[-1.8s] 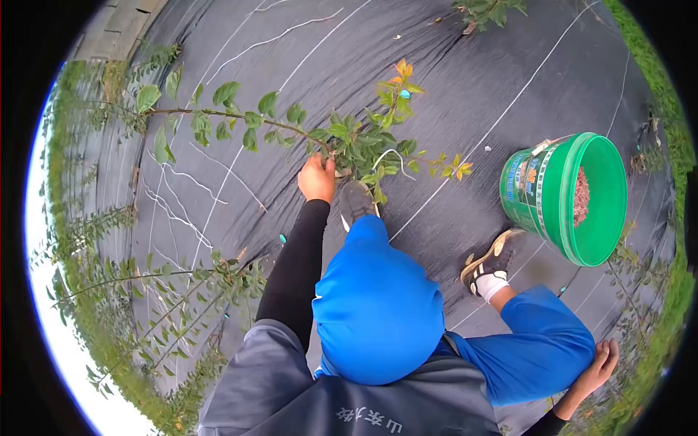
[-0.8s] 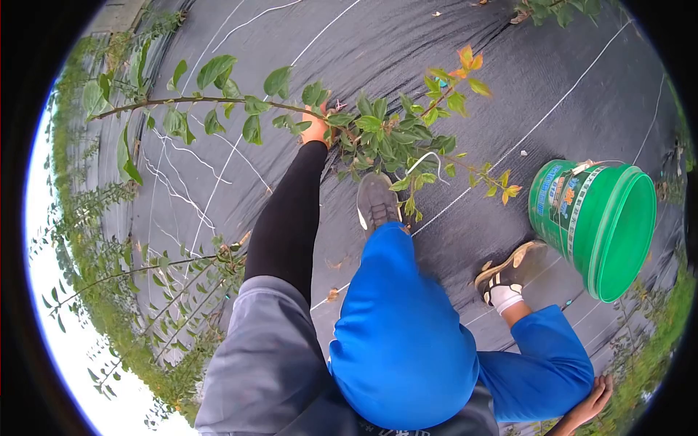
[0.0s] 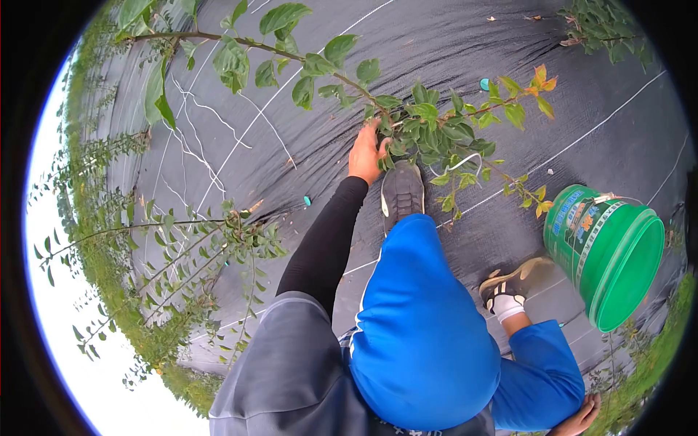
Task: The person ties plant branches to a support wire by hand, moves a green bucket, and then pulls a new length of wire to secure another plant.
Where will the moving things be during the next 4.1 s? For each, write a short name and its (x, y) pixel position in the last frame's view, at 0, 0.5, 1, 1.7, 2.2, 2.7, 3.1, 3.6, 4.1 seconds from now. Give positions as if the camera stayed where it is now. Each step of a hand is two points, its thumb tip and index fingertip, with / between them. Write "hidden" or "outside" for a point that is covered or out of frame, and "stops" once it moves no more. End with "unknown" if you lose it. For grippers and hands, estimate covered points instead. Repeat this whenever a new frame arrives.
left hand: (379, 142)/(373, 123) (382, 135)/(376, 123) (355, 163)/(356, 150) (411, 127)/(410, 136) (407, 119)/(409, 130) (396, 143)/(401, 150) (411, 135)/(399, 135) (409, 137)/(406, 132) (413, 133)/(412, 126)
right hand: (594, 401)/(596, 394) (590, 405)/(593, 397) (595, 403)/(599, 394) (586, 410)/(590, 400) (584, 410)/(587, 400) (599, 307)/(604, 289) (520, 152)/(505, 145) (453, 134)/(451, 128) (448, 139)/(442, 136)

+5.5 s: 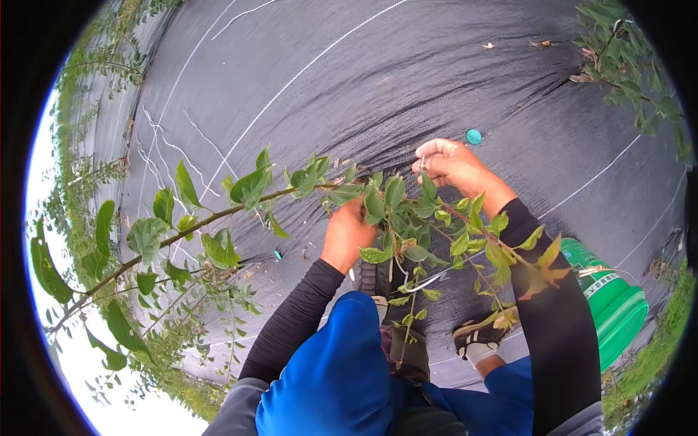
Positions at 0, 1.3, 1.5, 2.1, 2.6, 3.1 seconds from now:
left hand: (374, 214)/(369, 211) (366, 238)/(353, 229) (439, 230)/(437, 192) (415, 158)/(405, 158) (456, 168)/(445, 179) (444, 182)/(443, 170)
right hand: (425, 163)/(419, 158) (420, 211)/(416, 186) (405, 197)/(406, 183) (410, 209)/(407, 195) (404, 199)/(410, 188) (428, 189)/(428, 187)

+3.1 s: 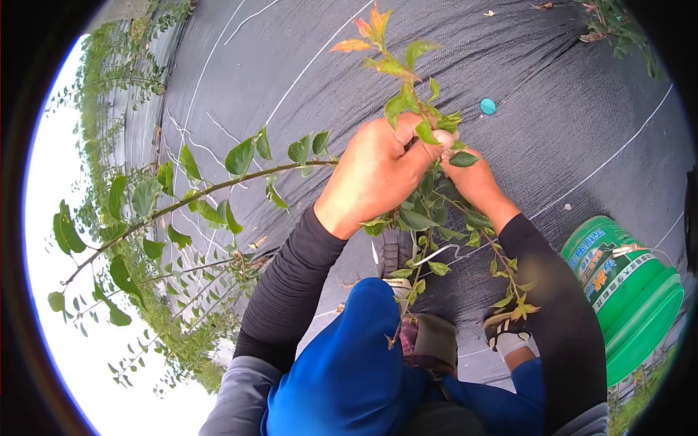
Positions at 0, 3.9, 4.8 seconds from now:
handful of small pink clips: hidden (311, 323) outside
left hand: (441, 142)/(441, 132) (305, 318)/(315, 311) outside
right hand: (441, 161)/(442, 160) (535, 366)/(530, 356) outside

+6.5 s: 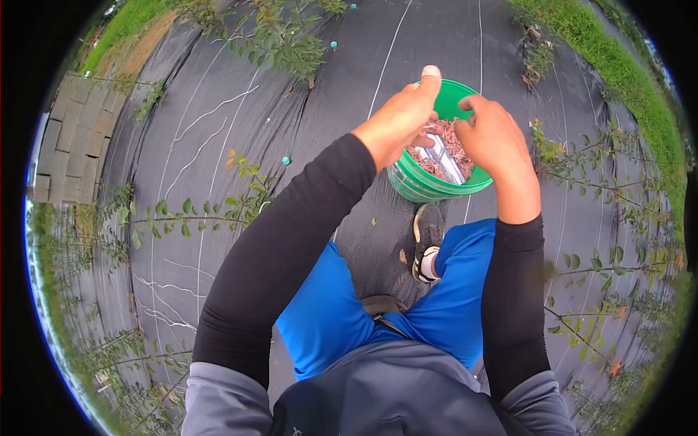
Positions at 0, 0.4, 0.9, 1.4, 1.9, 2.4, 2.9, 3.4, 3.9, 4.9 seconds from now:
bent white wire: (269, 204) (269, 204) (269, 204) (256, 237) (241, 257) (191, 247) (209, 165) (279, 182) (304, 244) (410, 244)
left hand: (432, 71)/(437, 99) (188, 162)/(204, 146) (251, 258)/(251, 253) (269, 265)/(271, 260) (251, 263)/(241, 251) (196, 241)/(203, 239) (215, 182)/(223, 184) (197, 225)/(202, 223) (232, 307)/(234, 301) (135, 292)/(128, 257)
right hand: (464, 121)/(470, 105) (431, 149)/(425, 126) (278, 204)/(279, 201) (250, 232)/(257, 230) (229, 276)/(238, 275) (167, 208)/(174, 204) (200, 145)/(192, 137) (303, 134)/(312, 138) (350, 256)/(351, 264) (465, 240)/(462, 235)

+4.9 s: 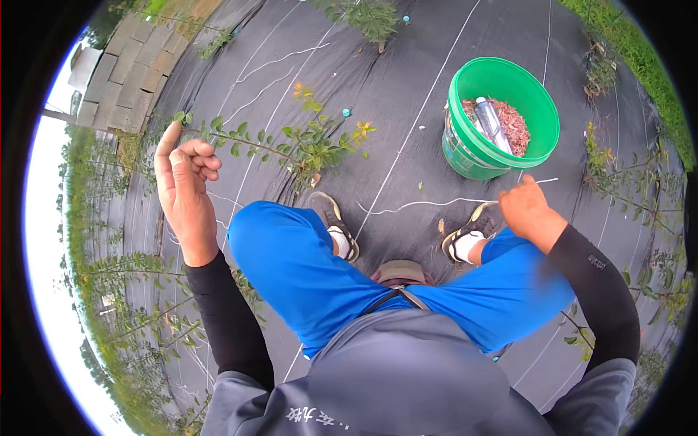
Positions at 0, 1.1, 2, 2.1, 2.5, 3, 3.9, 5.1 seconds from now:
green plastic bucket: (501, 119) (501, 119) (501, 119) (501, 119) (501, 119) (501, 119) (491, 125) (444, 94)
bent white wire: (453, 202) (412, 182) (415, 84) (383, 97) (352, 109) (250, 15) hidden hidden
clear plastic bottle: (492, 125) (492, 125) (492, 125) (492, 125) (492, 125) (492, 125) (505, 121) (453, 98)
left hand: (176, 150)/(180, 125) (356, 55)/(324, 42) (306, 45)/(315, 60) (307, 45)/(321, 50) (272, 50)/(270, 51) (171, 57)/(179, 49) (470, 95)/(471, 98) (424, 111)/(425, 111)
right hand: (507, 206)/(505, 201) (482, 217)/(482, 214) (561, 235)/(555, 246) (537, 239)/(530, 249) (507, 238)/(502, 250) (353, 21)/outside (512, 249)/(518, 251) (479, 301)/(473, 308)

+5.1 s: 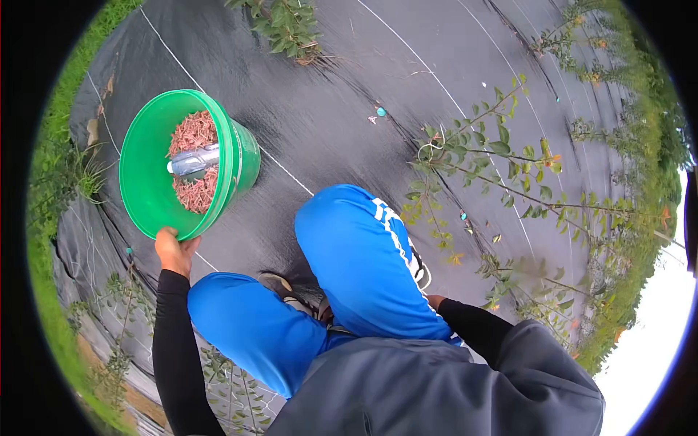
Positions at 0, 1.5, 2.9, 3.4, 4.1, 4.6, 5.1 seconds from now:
clear plastic bottle: (196, 160) (179, 162) stops
left hand: (173, 227)/(179, 218) (169, 201)/(166, 191) (172, 198)/(166, 191) stops
right hand: (417, 304)/(418, 309) (458, 177)/(449, 176) (462, 199)/(457, 206) (377, 73)/(377, 75) (440, 138)/(435, 129) (402, 107)/(406, 102) (366, 123)/(375, 116)

